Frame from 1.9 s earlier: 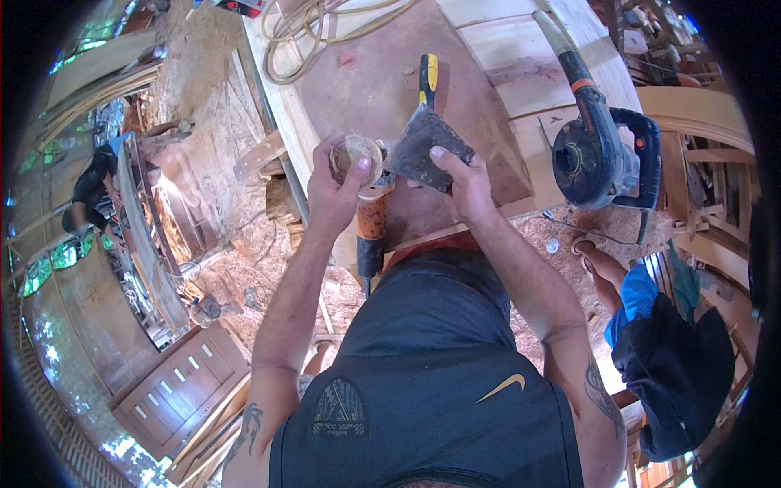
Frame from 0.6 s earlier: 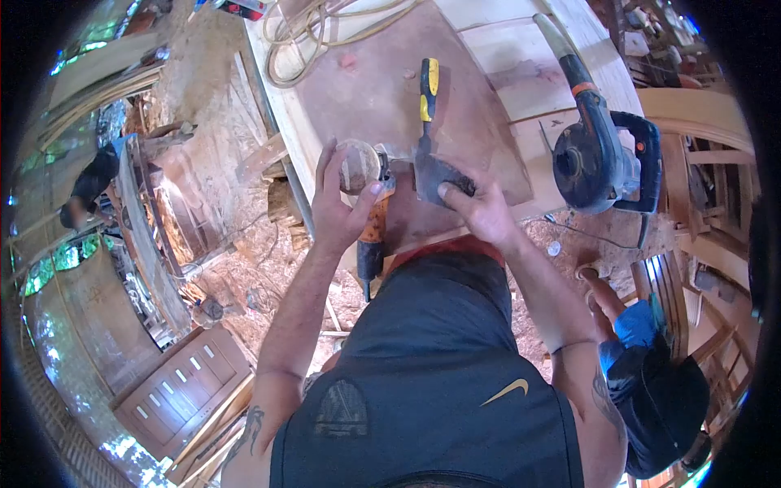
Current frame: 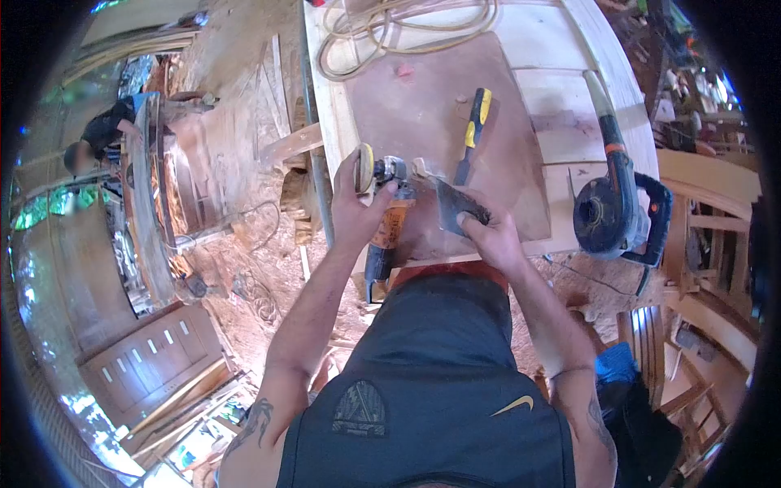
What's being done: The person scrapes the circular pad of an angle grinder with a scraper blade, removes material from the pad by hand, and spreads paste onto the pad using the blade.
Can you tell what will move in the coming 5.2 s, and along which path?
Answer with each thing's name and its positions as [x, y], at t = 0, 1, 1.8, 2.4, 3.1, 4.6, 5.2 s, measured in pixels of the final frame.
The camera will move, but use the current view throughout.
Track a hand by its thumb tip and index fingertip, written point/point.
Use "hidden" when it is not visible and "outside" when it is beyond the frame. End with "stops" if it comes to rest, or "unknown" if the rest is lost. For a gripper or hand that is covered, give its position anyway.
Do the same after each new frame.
orange angle grinder: [387, 224] [400, 228] [372, 235] [373, 226] stops
dark metal scraper blade: [460, 209] [481, 159] [423, 160] [397, 152] [384, 153] hidden [376, 149]
worn round sanding disc: [364, 168] [404, 163] [373, 175] [378, 170] [377, 170] stops
left hand: [392, 185]/[356, 151] [408, 173]/[405, 154] [371, 190]/[369, 172] [372, 177]/[375, 167] [371, 177]/[375, 167] [379, 183]/[375, 166] [380, 184]/[375, 166]
right hand: [463, 218]/[454, 191] [488, 170]/[470, 146] [441, 167]/[403, 149] [426, 153]/[385, 146] [409, 154]/[383, 150] [406, 155]/[382, 152] [391, 144]/[370, 145]

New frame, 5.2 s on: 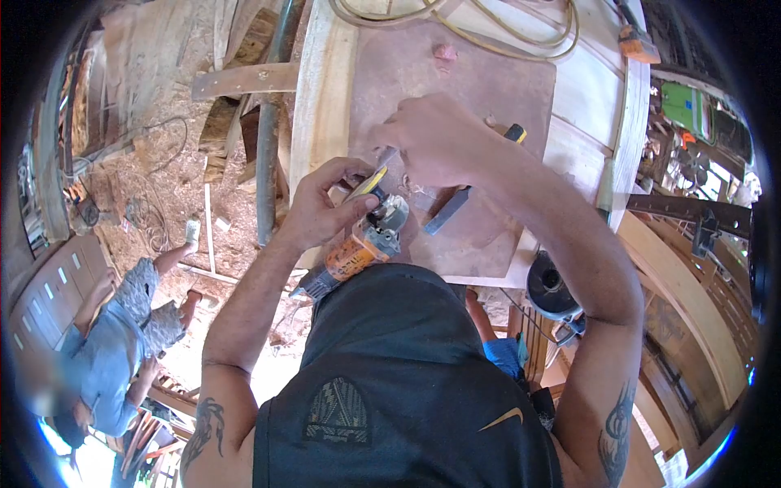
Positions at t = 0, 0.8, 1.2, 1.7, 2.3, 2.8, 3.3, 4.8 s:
dark metal scraper blade: [387, 157] [382, 158] [379, 158] [375, 157] [393, 174] [408, 188] [455, 211] [468, 212]
left hand: [375, 202]/[371, 170] [371, 204]/[367, 171] [371, 208]/[366, 172] [367, 194]/[364, 174] [368, 181]/[365, 179] [364, 176]/[363, 178] stops
right hand: [412, 161]/[379, 147] [398, 178]/[390, 168] [395, 161]/[378, 149] [392, 159]/[365, 141] [417, 159]/[394, 145] [428, 190]/[406, 180] [466, 219]/[458, 196] [369, 227]/[388, 188]

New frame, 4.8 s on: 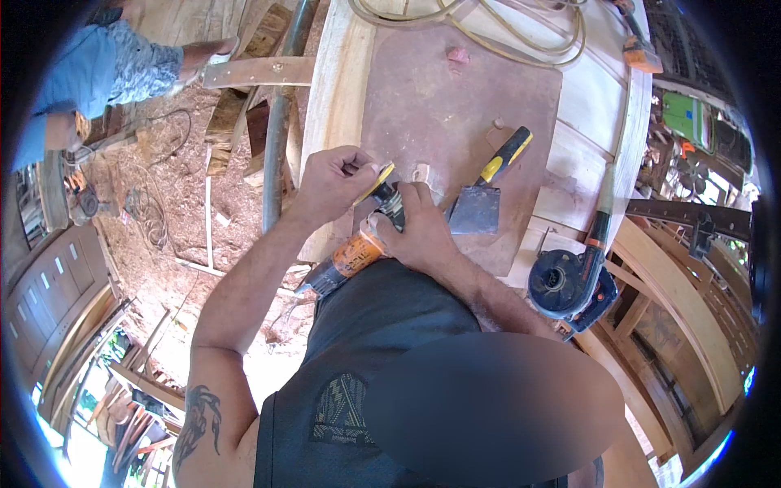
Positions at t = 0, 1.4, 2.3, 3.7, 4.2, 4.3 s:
left hand: [374, 170]/[374, 173] [370, 175]/[372, 176] [369, 172]/[371, 173] [359, 180]/[361, 178] [360, 196]/[366, 180] [360, 195]/[366, 180]
right hand: [379, 221]/[399, 183] [370, 206]/[388, 191] stops

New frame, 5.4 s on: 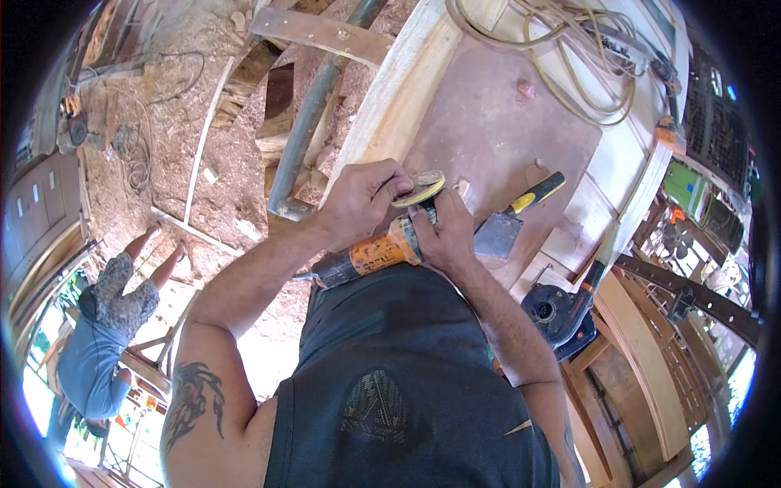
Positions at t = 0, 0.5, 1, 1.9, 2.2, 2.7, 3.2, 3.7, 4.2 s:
left hand: [405, 183]/[403, 185] [405, 201]/[411, 187] [403, 190]/[410, 182] [401, 175]/[402, 178] [410, 185]/[408, 181] [415, 184]/[416, 177] [417, 171]/[409, 180] [415, 164]/[403, 176] [419, 182]/[417, 177]

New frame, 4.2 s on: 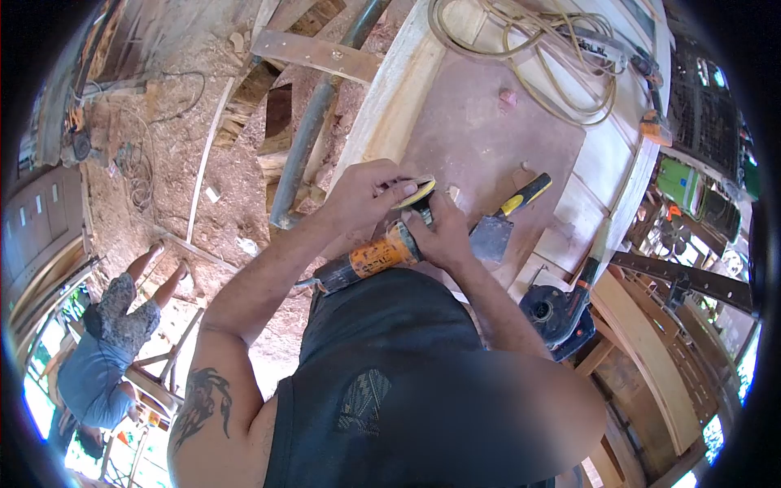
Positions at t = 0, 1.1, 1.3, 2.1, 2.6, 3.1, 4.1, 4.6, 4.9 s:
worn round sanding disc: [415, 188] [421, 184] [421, 184] [416, 185] [416, 185] [413, 187] [415, 187] [408, 183] [402, 174]
left hand: [410, 187]/[408, 184] [408, 186]/[412, 183] [412, 179]/[411, 183] [410, 169]/[403, 182] [408, 185]/[408, 182] [401, 193]/[409, 181] [403, 178]/[402, 178] [402, 162]/[396, 171] [392, 149]/[387, 158]
right hand: [407, 212]/[418, 198] [393, 202]/[409, 196] stops

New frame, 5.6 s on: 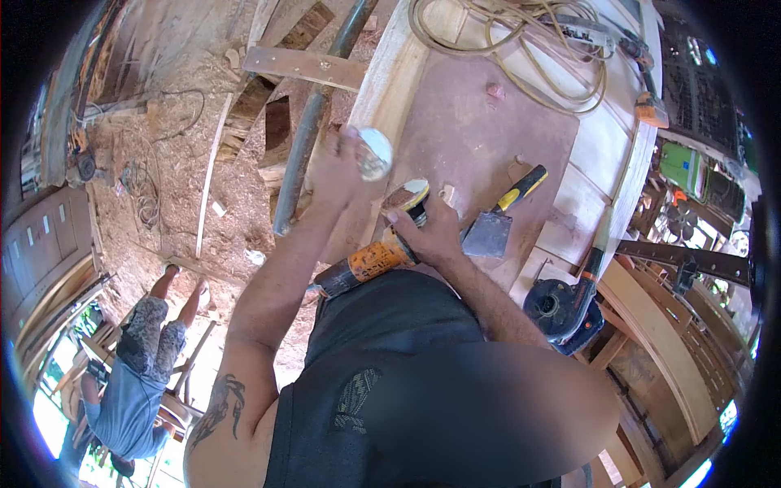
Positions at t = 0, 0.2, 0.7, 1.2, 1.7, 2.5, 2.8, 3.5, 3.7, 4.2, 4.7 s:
worn round sanding disc: [372, 154] [363, 132] [429, 129] stops
left hand: [357, 132]/[356, 147] [339, 109]/[352, 119] [399, 144]/[393, 126] [400, 197]/[402, 188] [396, 197]/[397, 192] [398, 194]/[396, 193] [396, 194]/[396, 192] [385, 219]/[385, 190] [389, 246]/[389, 209] [405, 256]/[394, 210] [410, 260]/[423, 229]
right hand: [389, 212]/[403, 198] [389, 213]/[403, 200] [389, 217]/[410, 200] [388, 218]/[409, 200] [388, 216]/[409, 199] [388, 217]/[408, 200] [389, 219]/[410, 201] [395, 235]/[405, 201] [392, 256]/[403, 203] [448, 239]/[456, 205] [486, 249]/[504, 216]

